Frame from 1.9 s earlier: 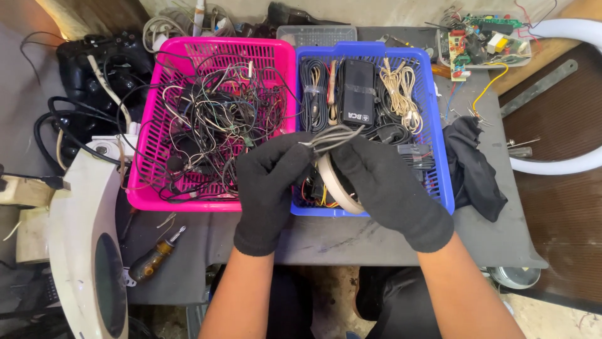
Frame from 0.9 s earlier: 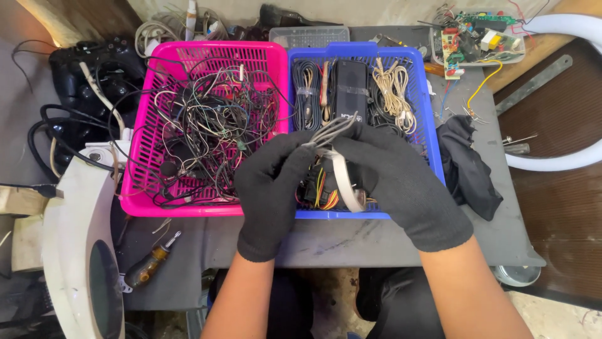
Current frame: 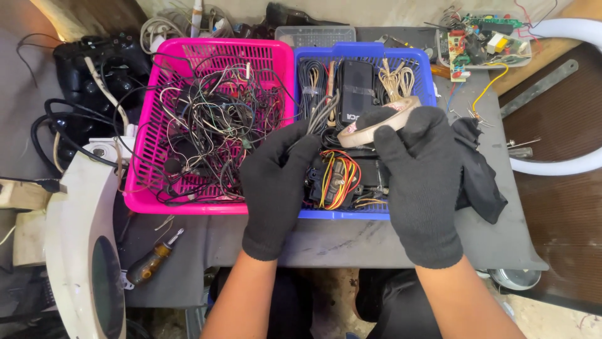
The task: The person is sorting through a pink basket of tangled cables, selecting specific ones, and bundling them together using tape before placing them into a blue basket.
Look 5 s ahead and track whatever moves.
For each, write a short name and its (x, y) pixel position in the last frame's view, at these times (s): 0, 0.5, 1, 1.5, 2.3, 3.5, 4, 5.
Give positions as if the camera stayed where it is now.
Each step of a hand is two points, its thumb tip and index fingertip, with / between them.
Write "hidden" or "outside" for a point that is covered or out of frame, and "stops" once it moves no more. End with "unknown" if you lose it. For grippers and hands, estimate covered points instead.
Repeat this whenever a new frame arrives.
folded gray cable: (315, 124) (320, 127) (331, 138) (332, 141) (320, 128) (334, 135) (334, 132) (259, 126)
roll of clear tape: (378, 123) (375, 126) (367, 139) (361, 149) (337, 128) (335, 134) (331, 135) (342, 130)
left hand: (312, 139)/(310, 125) (323, 144)/(311, 122) (321, 152)/(327, 128) (332, 154)/(331, 128) (311, 140)/(312, 160) (320, 150)/(331, 159) (313, 149)/(322, 157) (275, 134)/(272, 159)
right hand: (377, 131)/(410, 135) (376, 137)/(400, 143) (379, 146)/(389, 140) (368, 149)/(358, 142) (329, 144)/(326, 133) (328, 142)/(332, 137) (332, 131)/(328, 138) (330, 155)/(330, 132)

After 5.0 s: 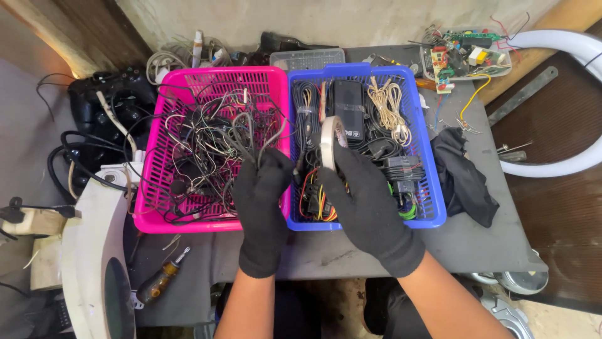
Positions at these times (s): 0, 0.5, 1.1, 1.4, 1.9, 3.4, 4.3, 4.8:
folded gray cable: (256, 146) (283, 168) (289, 155) (289, 155) (288, 155) (277, 152) (321, 152) (324, 149)
roll of clear tape: (332, 146) (334, 151) (345, 156) (348, 161) (345, 166) (365, 161) (333, 156) (339, 159)
left hand: (271, 153)/(269, 176) (309, 159)/(309, 144) (306, 161)/(308, 155) (320, 162)/(316, 163) (330, 178)/(319, 168) (313, 161)/(299, 172) (315, 164)/(318, 166) (321, 165)/(317, 167)
right hand: (322, 169)/(322, 147) (312, 178)/(321, 159) (328, 179)/(330, 162) (329, 169)/(338, 159) (322, 172)/(337, 169) (344, 167)/(350, 153) (327, 167)/(325, 160) (325, 165)/(331, 155)

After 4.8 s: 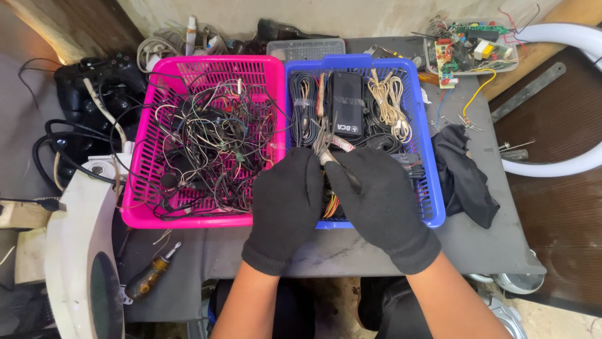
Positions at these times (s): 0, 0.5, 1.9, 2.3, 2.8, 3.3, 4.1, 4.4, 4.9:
folded gray cable: (321, 145) (329, 150) (322, 160) (320, 156) (333, 145) (331, 144) (338, 144) (335, 146) (333, 149)
roll of clear tape: (337, 156) (338, 158) (324, 163) (334, 149) (343, 145) (349, 150) (354, 158) (351, 160) (351, 163)
left hand: (318, 162)/(314, 163) (327, 166)/(324, 166) (304, 157)/(314, 185) (308, 155)/(311, 171) (323, 159)/(322, 152) (325, 161)/(324, 149) (330, 165)/(330, 140) (326, 162)/(326, 148) (319, 161)/(328, 152)
right hand: (322, 162)/(329, 151) (331, 157)/(331, 157) (317, 166)/(333, 188) (315, 168)/(324, 171) (331, 159)/(336, 160) (330, 160)/(336, 158) (333, 157)/(339, 156) (334, 160)/(341, 164) (335, 159)/(339, 175)

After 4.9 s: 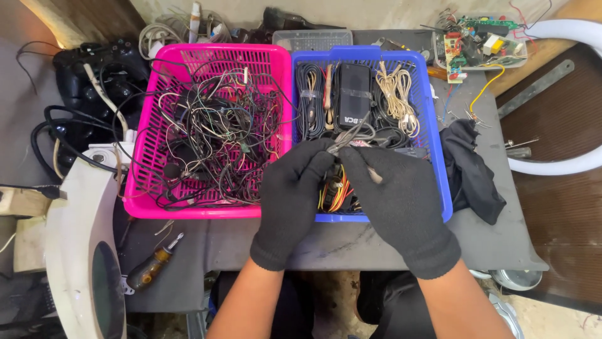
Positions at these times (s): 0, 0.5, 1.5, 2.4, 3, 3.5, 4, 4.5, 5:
folded gray cable: (342, 141) (349, 143) (353, 141) (352, 142) (354, 149) (361, 130) (345, 139) (348, 138) (344, 141)
roll of clear tape: (361, 155) (368, 149) (373, 134) (364, 139) (362, 143) (369, 140) (366, 139) (361, 141) (359, 147)
left hand: (328, 153)/(337, 144) (330, 156)/(345, 158) (345, 157)/(347, 147) (331, 176)/(342, 151) (336, 156)/(340, 182) (349, 157)/(348, 165) (348, 164)/(337, 132) (345, 162)/(338, 156) (339, 161)/(343, 163)
right hand: (345, 151)/(348, 168) (353, 154)/(358, 172) (360, 147)/(376, 179) (353, 153)/(349, 149) (356, 154)/(372, 184) (358, 151)/(369, 178) (347, 150)/(381, 181) (360, 145)/(354, 160) (353, 156)/(355, 194)

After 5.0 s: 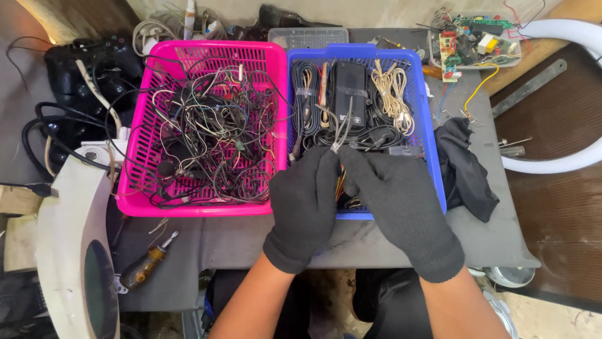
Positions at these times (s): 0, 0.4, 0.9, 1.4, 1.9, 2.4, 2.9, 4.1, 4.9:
folded gray cable: (338, 139) (334, 148) (344, 142) (358, 140) (360, 136) (356, 137) (356, 139) (338, 142) (344, 156)
roll of clear tape: (353, 145) (351, 149) (360, 153) (370, 145) (364, 149) (358, 148) (354, 147) (355, 152) (363, 152)
left hand: (333, 159)/(337, 161) (312, 151)/(320, 182) (329, 147)/(334, 180) (340, 166)/(348, 122) (350, 168)/(357, 127) (347, 165)/(345, 131) (341, 162)/(343, 147) (320, 153)/(337, 167) (330, 167)/(330, 193)
right hand: (347, 154)/(349, 192) (341, 158)/(342, 188) (344, 162)/(346, 182) (363, 146)/(361, 155) (371, 143)/(374, 181) (366, 149)/(381, 183) (359, 153)/(366, 184) (348, 155)/(348, 162) (354, 154)/(354, 159)

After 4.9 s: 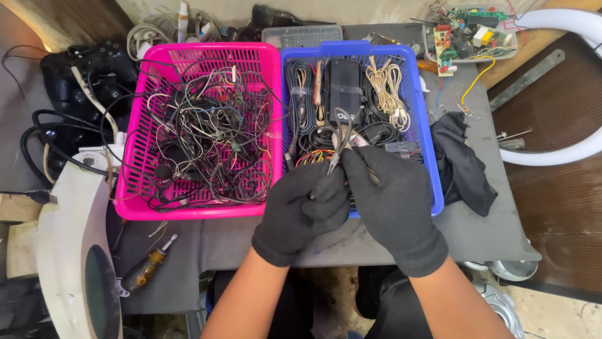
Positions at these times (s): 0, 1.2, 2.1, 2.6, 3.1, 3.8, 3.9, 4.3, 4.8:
folded gray cable: (337, 155) (318, 161) (318, 140) (300, 136) (298, 132) stops
roll of clear tape: (356, 151) (360, 154) (359, 163) (336, 165) (337, 156) stops
black cloth: (463, 165) (463, 165) (463, 165) (463, 165) (463, 165) (454, 164) (456, 174) (457, 188) (455, 195)
left hand: (323, 168)/(323, 193) (326, 154)/(322, 155) (317, 151)/(319, 151) (301, 144)/(298, 164) (293, 143)/(297, 141) (296, 144)/(298, 145) (296, 144)/(297, 147) (296, 145)/(300, 145) (292, 144)/(294, 148)
right hand: (346, 154)/(347, 158) (337, 157)/(347, 152) (350, 152)/(353, 165) (345, 174)/(361, 183) (373, 156)/(372, 149) (468, 141)/(474, 120) (465, 147)/(471, 124) (457, 167)/(441, 142) (444, 140)/(429, 135)

